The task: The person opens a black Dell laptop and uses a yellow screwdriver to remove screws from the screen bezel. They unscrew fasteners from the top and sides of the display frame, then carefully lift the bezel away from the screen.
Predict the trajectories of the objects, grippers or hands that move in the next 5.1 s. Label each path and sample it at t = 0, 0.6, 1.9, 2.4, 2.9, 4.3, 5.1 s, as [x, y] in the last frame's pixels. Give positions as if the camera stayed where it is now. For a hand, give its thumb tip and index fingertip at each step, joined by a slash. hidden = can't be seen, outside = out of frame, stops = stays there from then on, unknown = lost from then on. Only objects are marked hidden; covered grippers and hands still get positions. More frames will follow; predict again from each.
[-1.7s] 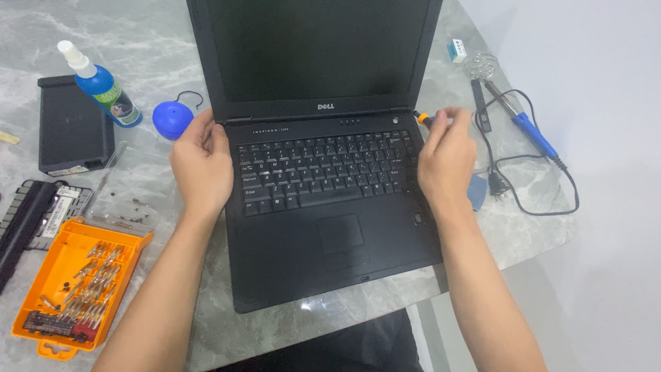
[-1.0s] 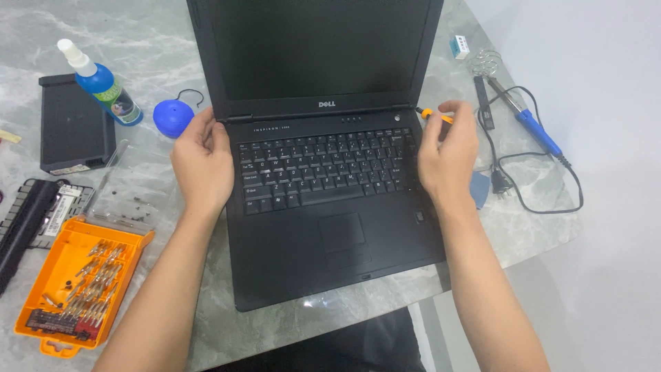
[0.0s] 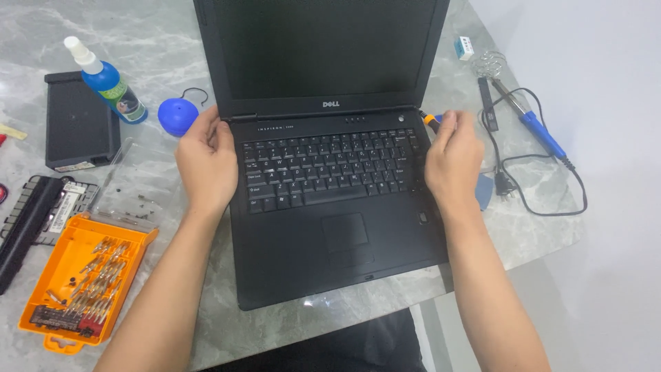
yellow and black screwdriver: [433, 121] [435, 120] [438, 122] [437, 121] [398, 113] [134, 191] [131, 190]
black Dell laptop: [332, 132] [331, 132] [333, 131] [332, 131] [331, 128] [291, 144] [293, 144]
left hand: [221, 122]/[219, 103] [222, 124]/[217, 106] [220, 125]/[218, 107] [221, 124]/[219, 106] [218, 124]/[213, 107] [141, 190]/[144, 171] [134, 186]/[158, 176]
right hand: [450, 116]/[446, 118] [437, 119]/[441, 104] [437, 123]/[446, 103] [445, 119]/[448, 102] [410, 103]/[415, 87] [116, 184]/[106, 165] [109, 186]/[104, 170]

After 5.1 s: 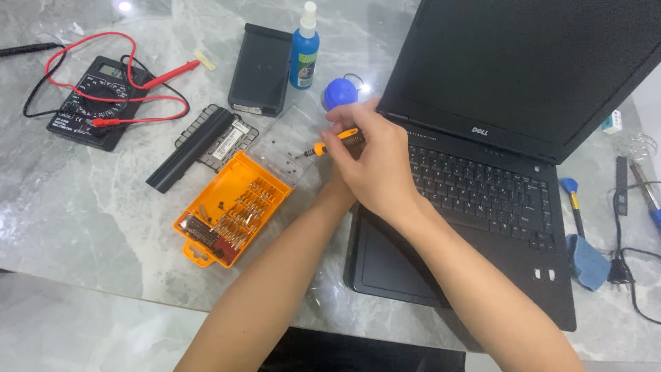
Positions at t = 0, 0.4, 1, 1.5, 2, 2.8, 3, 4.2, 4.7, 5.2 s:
yellow and black screwdriver: [327, 145] [331, 148] [333, 143] [353, 136] [364, 302] [336, 249] [335, 255] [408, 120] [413, 127] [422, 128]
black Dell laptop: [473, 155] [474, 155] [474, 154] [473, 152] [472, 153] [468, 153] [469, 154] [470, 149] [478, 154] [488, 154]
left hand: [312, 141]/[329, 139] [313, 149]/[324, 133] [315, 141]/[325, 124] [377, 125]/[371, 105] [383, 113]/[387, 96] [384, 116]/[381, 96] [390, 119]/[381, 97] [422, 125]/[414, 125] [424, 134]/[411, 126] [433, 135]/[425, 127]
right hand: [312, 135]/[316, 120] [316, 135]/[321, 121] [314, 131]/[320, 119] [361, 147]/[349, 126] [361, 323]/[376, 317] [322, 313]/[317, 281] [326, 298]/[334, 286] outside outside outside

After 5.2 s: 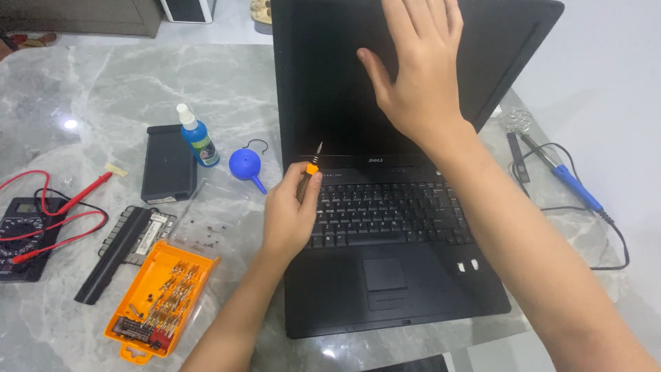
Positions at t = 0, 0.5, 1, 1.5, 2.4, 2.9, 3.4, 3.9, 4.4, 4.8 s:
yellow and black screwdriver: [310, 174] [305, 170] [319, 168] [375, 132] [370, 44] [370, 45] [369, 44] [368, 39] [369, 33] [368, 38]
black Dell laptop: [377, 176] [375, 174] [383, 172] [383, 172] [378, 152] [378, 155] [379, 153] stops
left hand: [318, 177]/[315, 170] [317, 176]/[311, 166] [325, 168]/[320, 157] [307, 42]/[269, 10] outside outside outside outside outside outside
right hand: [367, 42]/outside [357, 28]/outside [312, 172]/[296, 185] [378, 133]/[360, 138] [365, 48]/[357, 64] [377, 43]/[350, 68] [376, 42]/[349, 64] [377, 37]/[350, 59] [359, 25]/[356, 63] [355, 34]/[356, 57]

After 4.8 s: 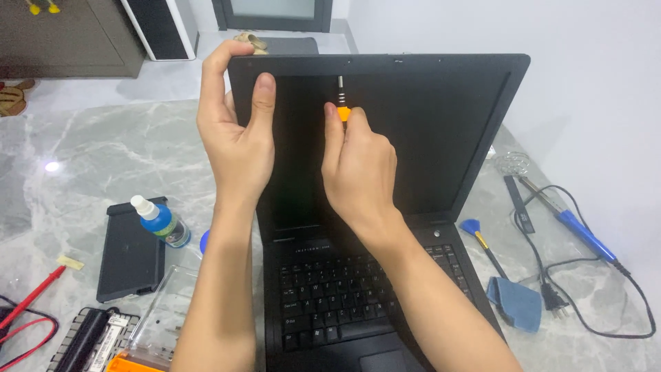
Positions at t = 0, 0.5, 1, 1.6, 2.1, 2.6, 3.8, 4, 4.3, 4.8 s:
yellow and black screwdriver: [344, 117] [344, 116] [337, 116] [323, 117] [320, 115] [363, 106] [394, 110] [451, 102] [500, 106] [474, 95]
left hand: [264, 73]/[252, 51] [265, 73]/[256, 53] [261, 77]/[251, 51] [242, 77]/[251, 50] [234, 78]/[247, 45] [272, 81]/[249, 49] stops
right hand: [328, 116]/[332, 135] [328, 112]/[336, 145] [318, 117]/[333, 133] [308, 117]/[326, 143] [302, 118]/[319, 130] [348, 101]/[349, 134] [387, 101]/[383, 136] [447, 89]/[429, 129] [500, 96]/[453, 126] [470, 78]/[438, 123]

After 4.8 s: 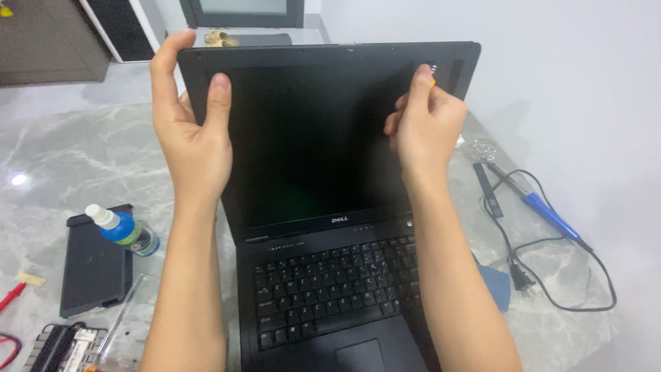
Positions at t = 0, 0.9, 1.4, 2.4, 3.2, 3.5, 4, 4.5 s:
yellow and black screwdriver: [431, 84] [258, 128] [249, 114] [244, 108] [245, 105] [246, 115] [250, 128] [247, 153]
black Dell laptop: [339, 219] [337, 225] [327, 227] [322, 230] [319, 224] [316, 225] [320, 225] [323, 226]
left hand: [217, 76]/[192, 39] [179, 143]/[196, 104] [189, 159]/[191, 113] [221, 144]/[199, 128] [210, 113]/[174, 73] [185, 106]/[178, 78] [187, 111]/[176, 75] [195, 109]/[177, 76]
right hand: [425, 66]/[398, 113] [246, 128]/[255, 130] [243, 114]/[260, 129] [236, 109]/[243, 110] [231, 103]/[235, 104] [234, 116]/[235, 114] [240, 129]/[242, 124] [241, 153]/[243, 151]

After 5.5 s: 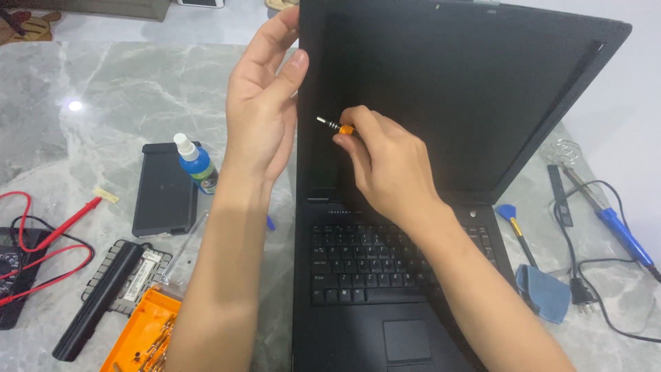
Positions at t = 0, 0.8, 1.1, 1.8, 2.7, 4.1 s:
yellow and black screwdriver: [347, 129] [343, 128] [335, 146] [331, 196] [350, 156] [357, 183]
left hand: [306, 56]/[298, 12] [301, 52]/[300, 16] [312, 51]/[303, 17] [321, 60]/[325, 42] [313, 102]/[313, 80] [313, 180]/[299, 150]
right hand: [341, 138]/[346, 129] [339, 131]/[347, 130] [334, 140]/[342, 146] [339, 189]/[333, 195] [341, 163]/[341, 157] [357, 191]/[355, 185]

